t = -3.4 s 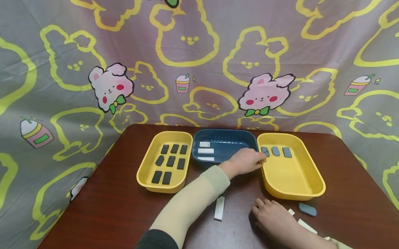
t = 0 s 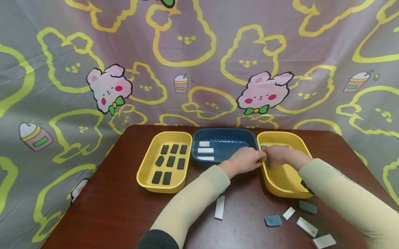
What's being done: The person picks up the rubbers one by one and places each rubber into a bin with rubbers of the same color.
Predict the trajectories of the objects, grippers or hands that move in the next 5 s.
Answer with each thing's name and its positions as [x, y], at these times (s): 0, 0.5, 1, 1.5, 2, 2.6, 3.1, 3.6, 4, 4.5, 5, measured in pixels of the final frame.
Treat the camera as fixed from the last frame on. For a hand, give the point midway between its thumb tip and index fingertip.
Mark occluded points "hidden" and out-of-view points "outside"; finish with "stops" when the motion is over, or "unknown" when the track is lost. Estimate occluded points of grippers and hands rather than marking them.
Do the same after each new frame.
blue-gray rubber: [273, 221] [273, 221] [273, 221] [273, 221] [273, 221] [270, 219] [268, 219] [267, 219] [269, 223] [269, 223] [273, 202]

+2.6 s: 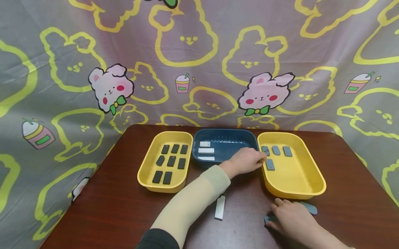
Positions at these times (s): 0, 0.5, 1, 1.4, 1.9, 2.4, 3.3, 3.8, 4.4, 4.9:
blue-gray rubber: [271, 219] [268, 220] [267, 220] [270, 223] [269, 223] [273, 202] [287, 156] [285, 160] [282, 164] [282, 164]
right hand: [270, 223] [267, 225] [267, 224] [267, 230] [268, 228] [273, 209] [287, 160] unknown

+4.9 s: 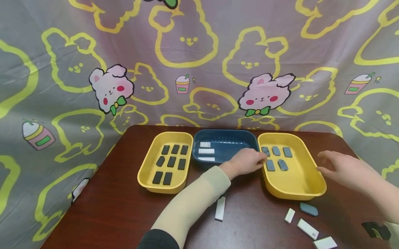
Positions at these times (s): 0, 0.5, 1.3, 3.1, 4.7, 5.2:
rounded blue-gray rubber: [309, 209] [309, 209] [308, 208] [337, 152] hidden [294, 167]
right hand: [319, 164] [327, 188] [304, 214] [341, 157] unknown

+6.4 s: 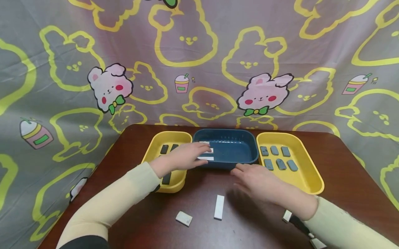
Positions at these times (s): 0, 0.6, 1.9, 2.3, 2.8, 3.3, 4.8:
short white rubber: [184, 219] [183, 218] [203, 190] [220, 155] [220, 155] [220, 159] [222, 159]
left hand: [209, 158] [183, 158] [184, 155] [196, 157] [198, 163] stops
right hand: [233, 183] [189, 218] [204, 192] [219, 158] [221, 155] [224, 158] [214, 201]

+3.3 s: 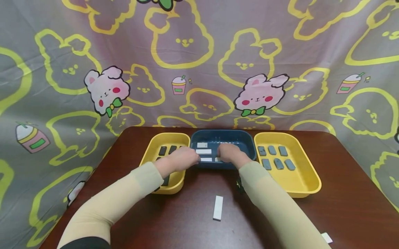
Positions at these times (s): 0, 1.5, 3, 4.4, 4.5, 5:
long white rubber: [218, 207] [217, 210] [221, 187] [218, 149] stops
right hand: [222, 159] [213, 202] [222, 186] [222, 149] stops

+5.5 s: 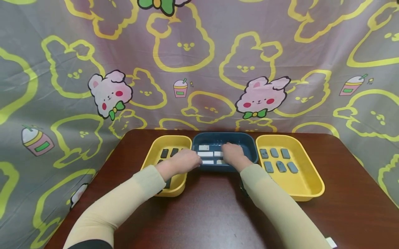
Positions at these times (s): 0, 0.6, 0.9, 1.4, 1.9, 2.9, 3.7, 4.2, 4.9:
small white rubber: hidden [288, 218] [288, 218] [288, 218] [288, 218] [287, 220] [285, 218] [276, 191] [252, 154]
right hand: [224, 154] [225, 148] [239, 154] [273, 181] [284, 226] [285, 222] [285, 221] [274, 197] [252, 160]

